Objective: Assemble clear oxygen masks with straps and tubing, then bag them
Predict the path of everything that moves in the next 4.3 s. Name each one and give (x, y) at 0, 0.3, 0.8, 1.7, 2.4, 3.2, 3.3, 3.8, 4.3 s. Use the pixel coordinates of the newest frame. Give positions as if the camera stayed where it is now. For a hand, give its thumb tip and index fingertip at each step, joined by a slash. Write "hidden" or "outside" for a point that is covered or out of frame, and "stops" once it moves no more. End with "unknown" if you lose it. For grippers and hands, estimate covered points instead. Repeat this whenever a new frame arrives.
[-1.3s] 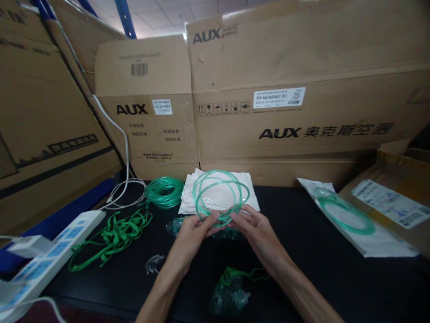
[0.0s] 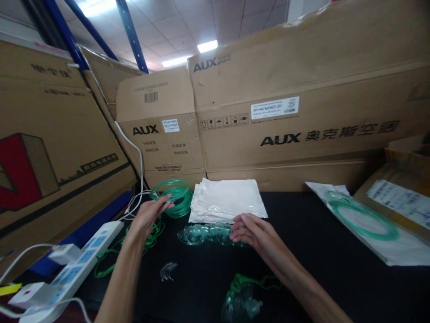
clear oxygen mask: (241, 303) (241, 303) (241, 303) (241, 303) (253, 295) (289, 297) (287, 306) (288, 309) outside
green elastic strap: (253, 282) (253, 282) (253, 282) (253, 282) (254, 258) (235, 280) (232, 285) (253, 298) (260, 318)
left hand: (171, 195)/(171, 197) (170, 196)/(171, 196) (169, 204)/(170, 206) (188, 233)/(188, 236) (259, 310)/(255, 275) (207, 270)/(206, 268) (202, 265)/(202, 260) (241, 289)/(245, 273) (262, 272)/(264, 274)
right hand: (242, 214)/(235, 223) (242, 214)/(235, 222) (240, 216)/(235, 223) (269, 269)/(267, 279) (263, 314)/(252, 273) (290, 309)/(277, 277) (290, 312)/(276, 280) outside/(274, 284) outside/(274, 305)

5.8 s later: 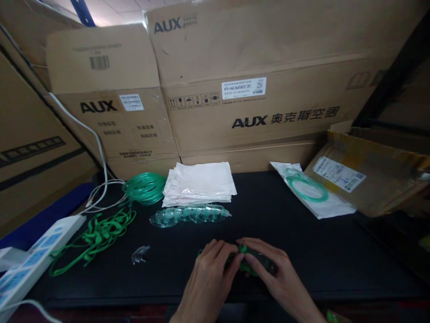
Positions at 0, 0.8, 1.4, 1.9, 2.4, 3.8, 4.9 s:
clear oxygen mask: (254, 262) (256, 240) (251, 246) (245, 250) (248, 247) (256, 242) (249, 245)
green elastic strap: (242, 256) (220, 251) (221, 243) (217, 246) (226, 262) (88, 227) hidden
left hand: (236, 253)/(239, 257) (225, 285)/(227, 290) (238, 257)/(240, 253) (238, 258)/(238, 273) (232, 277)/(225, 287) (90, 222)/(91, 240) unknown
right hand: (244, 254)/(236, 246) (254, 237)/(247, 228) (249, 254)/(239, 231) (252, 264)/(234, 239) (251, 258)/(236, 234) (252, 248)/(248, 230) (250, 254)/(243, 236)

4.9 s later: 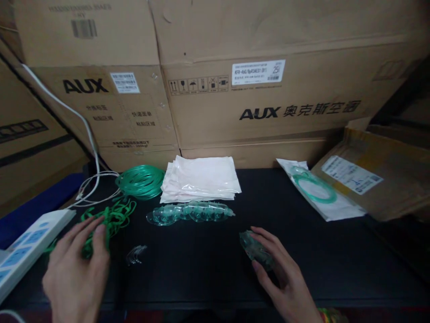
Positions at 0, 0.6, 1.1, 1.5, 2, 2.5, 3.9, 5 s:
clear oxygen mask: (256, 249) (246, 249) (248, 252) (248, 252) (246, 253) stops
small metal nose clip: hidden hidden (242, 259) (239, 256) (236, 255) (238, 258) (235, 251) (235, 250)
right hand: (257, 258)/(250, 239) (253, 269)/(248, 243) (253, 262)/(250, 235) (249, 261)/(248, 239) (245, 256)/(238, 244) (245, 261)/(238, 248) (240, 254)/(234, 246) (240, 254)/(235, 246)

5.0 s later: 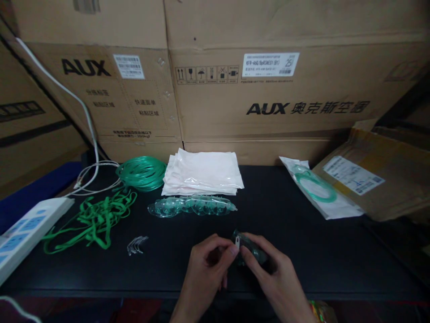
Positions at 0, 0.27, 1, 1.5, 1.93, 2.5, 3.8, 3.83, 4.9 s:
clear oxygen mask: (249, 249) (251, 254) (247, 266) (246, 267) (245, 256) (246, 258) (243, 239) (244, 237) (224, 205)
small metal nose clip: (237, 243) (237, 250) (229, 264) (225, 268) (202, 262) (152, 244) hidden hidden hidden
left hand: (237, 246)/(237, 253) (232, 254)/(239, 244) (232, 274)/(236, 255) (228, 277)/(233, 259) (207, 272)/(201, 268) (158, 252)/(157, 227) (234, 226)/(236, 220) (232, 223)/(234, 216) (216, 212)/(222, 198)
right hand: (242, 247)/(237, 240) (243, 253)/(238, 238) (242, 279)/(235, 257) (238, 275)/(233, 262) (242, 260)/(238, 252) (244, 263)/(239, 251) (251, 244)/(242, 224) (252, 240)/(244, 221) (235, 204)/(230, 200)

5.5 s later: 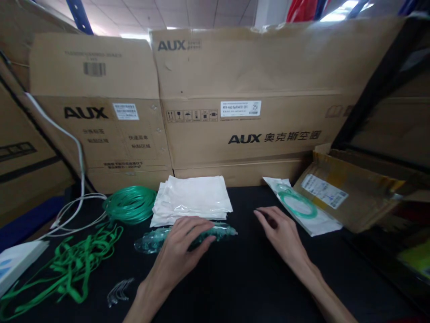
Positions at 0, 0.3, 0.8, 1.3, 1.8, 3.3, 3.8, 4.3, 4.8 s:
white and clear packaging bag: (300, 207) (297, 202) (291, 244) (284, 238) (283, 244) (237, 181) (194, 202) (196, 198) (193, 199)
coil of green tubing: (298, 204) (295, 204) (287, 236) (283, 233) (282, 240) (265, 273) stops
clear oxygen mask with green strap: (284, 190) (284, 190) (282, 214) (285, 216) (290, 226) (281, 253) stops
left hand: (211, 239)/(215, 229) (258, 274)/(261, 268) (293, 299)/(293, 292) (290, 283)/(278, 260) (271, 264)/(267, 255) (250, 295)/(245, 265) (200, 240)/(207, 223) (190, 201)/(191, 192) (183, 206)/(184, 196)
right hand: (255, 212)/(254, 211) (297, 215)/(294, 214) (285, 221)/(283, 230) (285, 200)/(285, 195) (293, 207)/(293, 206) (207, 155)/(205, 152) (196, 195)/(191, 189) (209, 207)/(203, 202) (209, 208)/(207, 199)

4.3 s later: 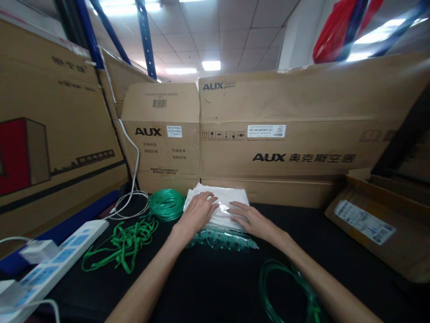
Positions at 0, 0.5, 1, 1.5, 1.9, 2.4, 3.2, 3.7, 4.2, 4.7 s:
coil of green tubing: (286, 293) (286, 293) (286, 293) (286, 293) (275, 296) (275, 294) (281, 296) (277, 296) (276, 297) (273, 304)
clear oxygen mask with green strap: (307, 276) (307, 276) (307, 276) (310, 275) (302, 294) (299, 296) (322, 263) (316, 264) (320, 267) (320, 267)
left hand: (216, 206)/(217, 199) (207, 212)/(208, 203) (216, 195)/(217, 192) (319, 312)/(311, 303) (287, 314)/(292, 314) (279, 310)/(290, 322) outside outside/(290, 311) outside (273, 319)/(280, 316)
right hand: (233, 215)/(227, 210) (231, 218)/(229, 209) (256, 208)/(252, 202) (336, 310)/(305, 283) (310, 313)/(289, 296) (319, 322)/(291, 304) (335, 285)/(319, 269) (329, 286)/(317, 270) (326, 315)/(295, 309) (303, 320)/outside

